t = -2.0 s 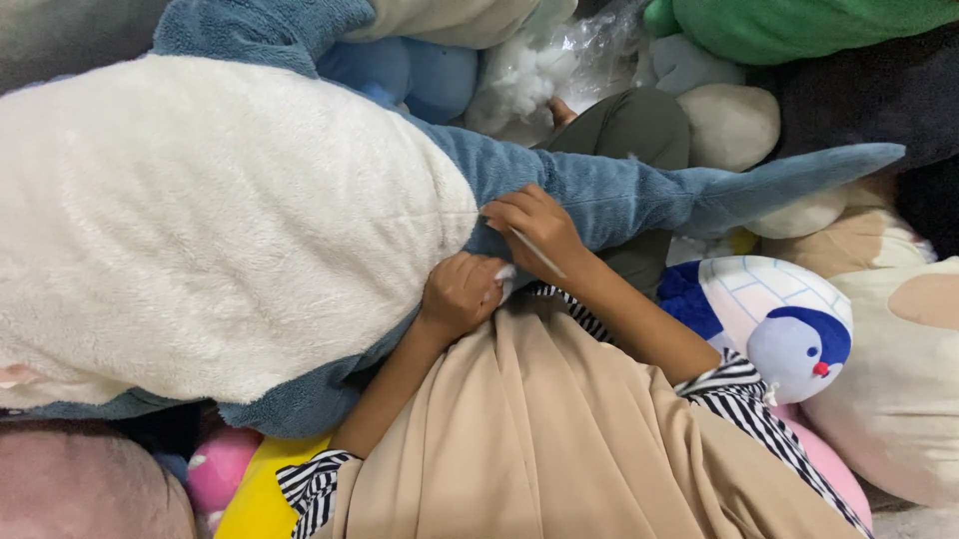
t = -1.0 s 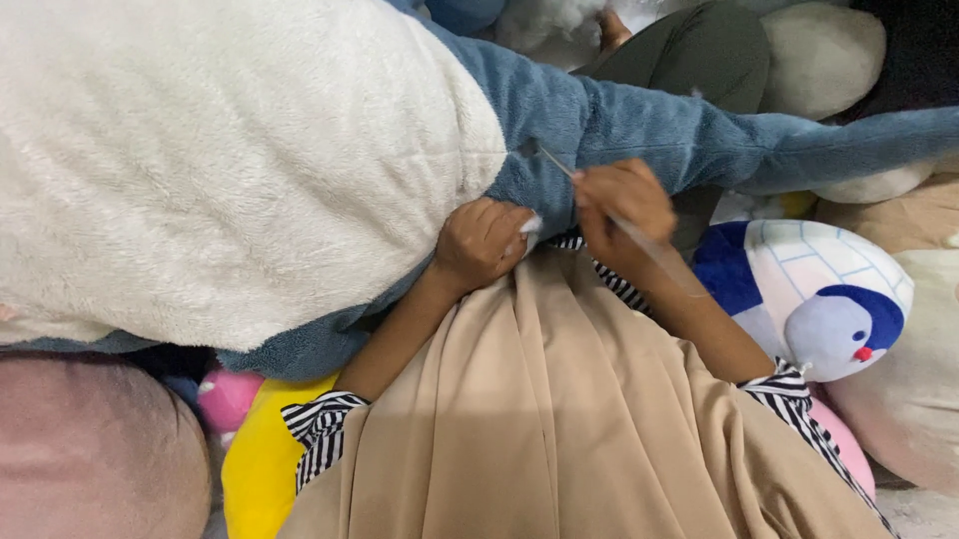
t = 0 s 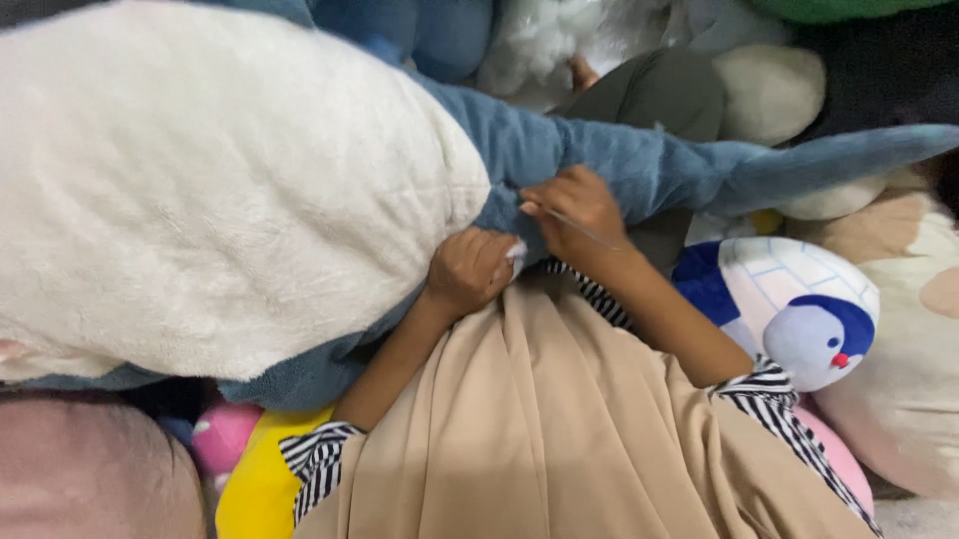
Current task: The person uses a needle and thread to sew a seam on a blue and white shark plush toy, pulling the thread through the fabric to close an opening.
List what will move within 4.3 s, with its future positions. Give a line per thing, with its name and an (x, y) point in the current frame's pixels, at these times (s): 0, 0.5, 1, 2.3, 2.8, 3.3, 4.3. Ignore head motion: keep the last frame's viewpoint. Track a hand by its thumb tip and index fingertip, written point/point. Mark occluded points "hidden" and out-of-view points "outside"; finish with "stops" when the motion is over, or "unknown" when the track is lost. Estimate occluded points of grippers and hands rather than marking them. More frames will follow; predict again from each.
long thin metal needle: (572, 225) (553, 190) (574, 229) (556, 216) (507, 197) (498, 152) (608, 190)
right hand: (523, 192)/(528, 202) (517, 187)/(522, 193) (561, 201)/(553, 200) (541, 200)/(542, 209) (511, 191)/(502, 190) (502, 157)/(504, 138) (564, 186)/(552, 188)

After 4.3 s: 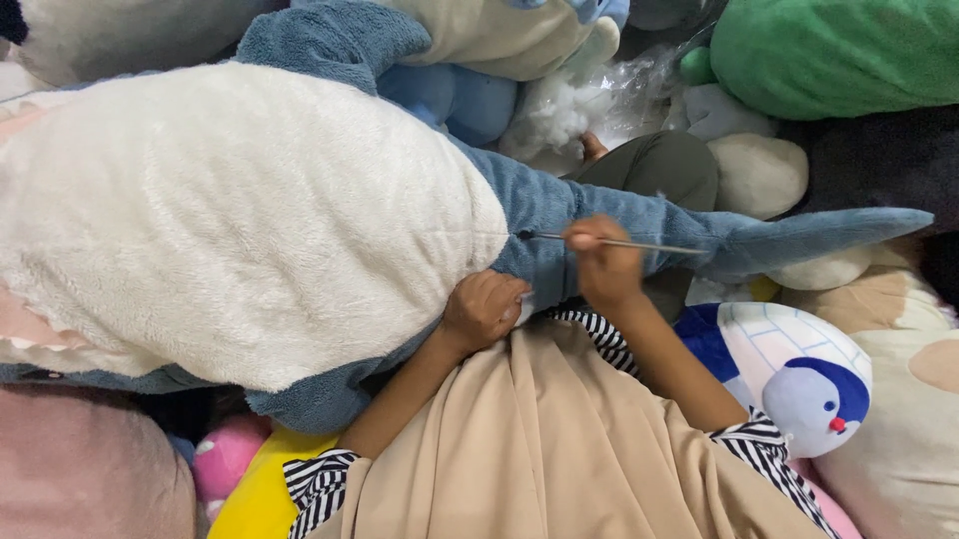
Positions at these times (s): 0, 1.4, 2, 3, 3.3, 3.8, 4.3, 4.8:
long thin metal needle: (617, 243) (568, 279) (589, 253) (545, 290) (548, 282) (547, 280) hidden hidden
wad of white stuffing: (523, 308) (524, 307) (511, 299) (503, 295) (505, 294) (505, 295) (511, 301) (505, 291)
left hand: (517, 292)/(524, 288) (517, 294)/(521, 289) (515, 287)/(520, 275) (505, 275)/(504, 255) (507, 275)/(500, 260) (509, 273)/(505, 260) (516, 285)/(516, 277) (507, 284)/(499, 251)
right hand: (578, 236)/(567, 238) (539, 255)/(529, 244) (555, 227)/(542, 227) (510, 278)/(507, 270) (518, 269)/(515, 265) (523, 268)/(517, 264) (542, 242)/(542, 238) (518, 269)/(515, 270)

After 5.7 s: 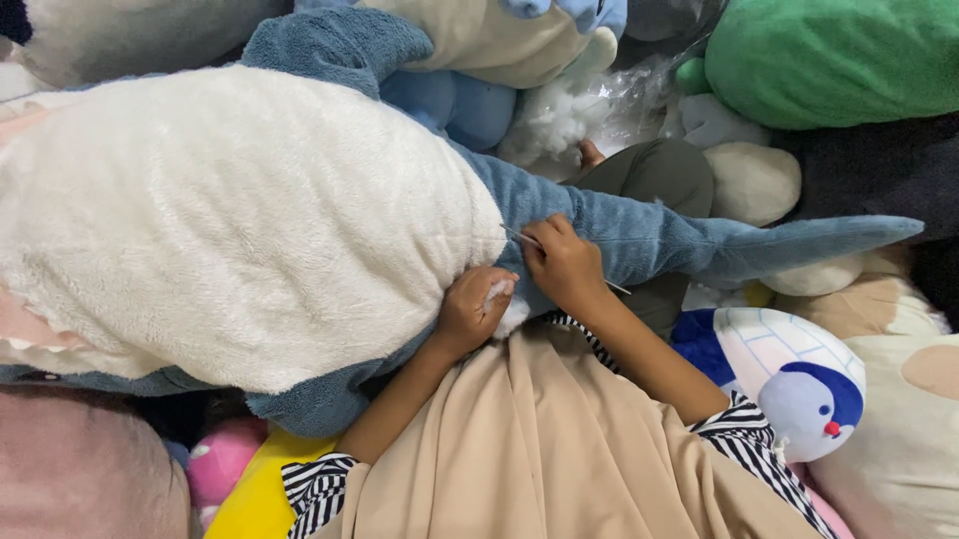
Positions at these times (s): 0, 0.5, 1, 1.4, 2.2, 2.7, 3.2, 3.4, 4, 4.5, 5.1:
long thin metal needle: (563, 258) (553, 248) (542, 257) (551, 260) (570, 266) (565, 257) (567, 265) (556, 269) (557, 283) (558, 296) (558, 297)
wad of white stuffing: (506, 304) (506, 304) (505, 303) (501, 307) (499, 297) (500, 294) (499, 293) (498, 293) (489, 272) (510, 285) (502, 283)
left hand: (512, 284)/(517, 276) (511, 284)/(515, 277) (510, 282)/(516, 277) (508, 287)/(510, 279) (489, 286)/(482, 262) (498, 283)/(493, 260) (495, 280)/(491, 258) (489, 275)/(488, 259) (478, 241)/(479, 230) (531, 293)/(517, 256) (502, 272)/(507, 261)
right hand: (529, 239)/(525, 234) (513, 236)/(517, 233) (506, 241)/(506, 220) (512, 245)/(512, 233) (523, 254)/(529, 247) (530, 249)/(528, 254) (532, 254)/(526, 258) (525, 256)/(519, 254) (518, 280)/(519, 271) (518, 268)/(518, 266) (521, 283)/(519, 285)

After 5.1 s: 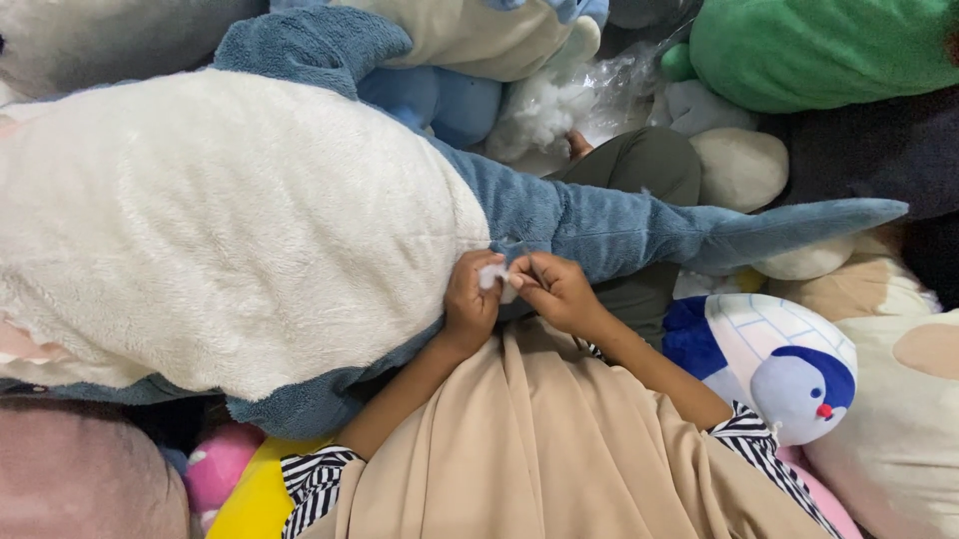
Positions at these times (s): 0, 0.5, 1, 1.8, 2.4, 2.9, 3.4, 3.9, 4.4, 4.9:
long thin metal needle: (551, 292) (562, 291) (569, 293) (625, 267) (674, 243) (583, 266) (616, 252) (643, 259) (565, 273) (569, 287)
wad of white stuffing: (496, 280) (510, 291) (500, 287) (511, 312) (517, 311) (512, 315) (521, 319) stops
left hand: (496, 268)/(500, 258) (522, 280)/(517, 274) (501, 272)/(493, 268) (517, 299)/(515, 298) (528, 301)/(525, 298) (518, 304)/(523, 294) (524, 301)/(517, 305) (529, 316)/(514, 321) stops
right hand: (514, 279)/(513, 281) (520, 268)/(514, 266) (538, 288)/(536, 285) (525, 235)/(538, 233) (707, 235)/(646, 239) (560, 257)/(549, 254) (613, 246)/(588, 249) (658, 255)/(622, 258) (534, 264)/(525, 256) (531, 276)/(526, 265)

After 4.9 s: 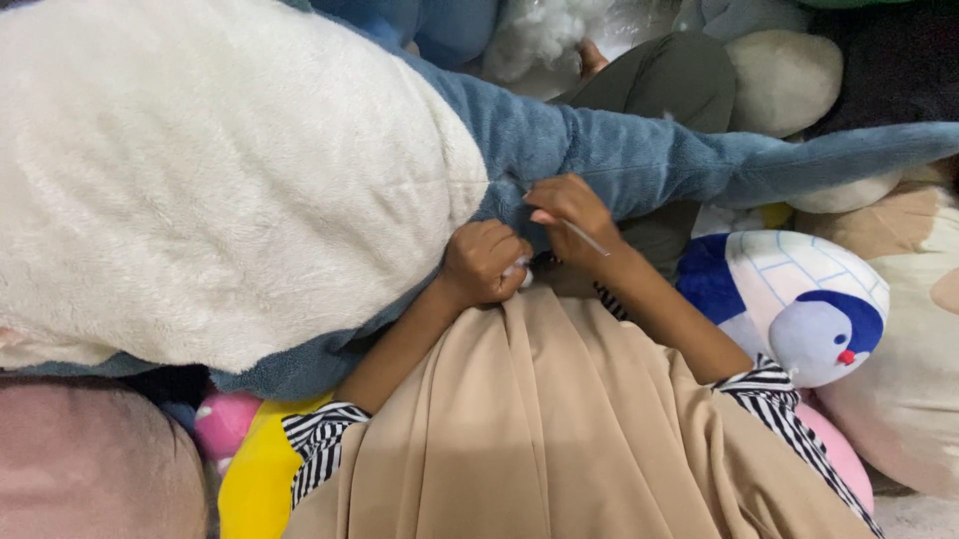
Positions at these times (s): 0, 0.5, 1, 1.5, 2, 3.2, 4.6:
long thin metal needle: (572, 226) (565, 226) (604, 175) (518, 170) (524, 159) (488, 188) (505, 208)
wad of white stuffing: (518, 269) (512, 259) (458, 202) (487, 151) (500, 144) (455, 185) (448, 224)
left hand: (527, 255)/(514, 261) (515, 246)/(511, 249) (450, 179)/(450, 165) (493, 184)/(453, 116) (512, 331)/(538, 251) (472, 184)/(450, 126) (467, 209)/(464, 202)
right hand: (529, 215)/(524, 203) (521, 216)/(515, 199) (624, 170)/(584, 194) (482, 151)/(488, 132) (491, 136)/(499, 130) (450, 211)/(466, 160) (477, 199)/(476, 206)

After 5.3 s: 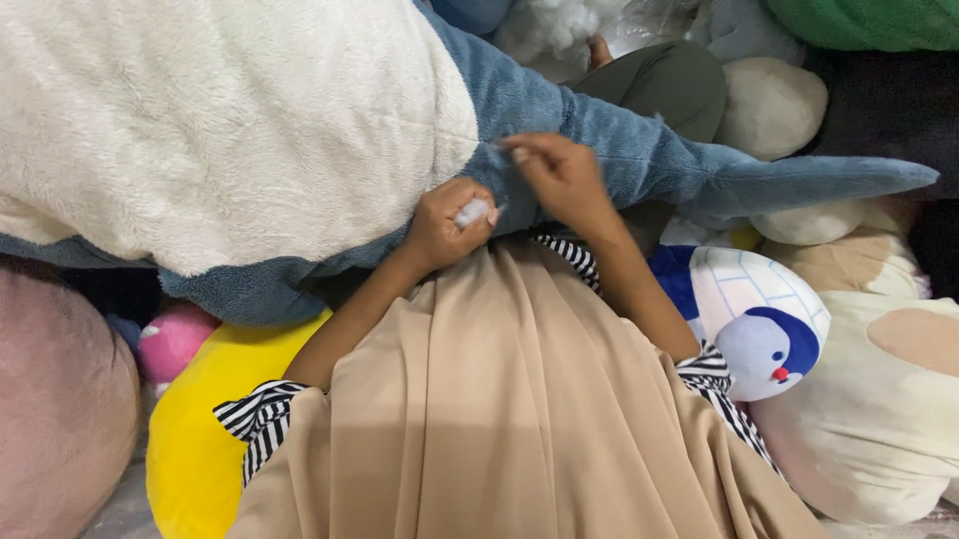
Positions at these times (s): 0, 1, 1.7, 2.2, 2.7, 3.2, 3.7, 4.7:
long thin metal needle: (551, 168) (538, 193) (546, 199) (544, 171) (543, 145) (572, 142) (527, 176) (559, 100)
wad of white stuffing: (475, 213) (465, 203) (465, 176) (477, 173) (472, 181) (481, 182) (480, 184) (501, 215)
left hand: (500, 210)/(494, 206) (486, 194)/(486, 194) (473, 154)/(482, 149) (490, 159)/(475, 126) (496, 182)/(471, 137) (495, 185)/(484, 165) (499, 184)/(494, 167) (495, 212)/(511, 207)
right hand: (515, 150)/(505, 149) (519, 180)/(506, 163) (518, 182)/(508, 164) (554, 163)/(547, 155) (517, 127)/(521, 124) (545, 145)/(533, 125) (502, 168)/(496, 160) (548, 100)/(560, 116)

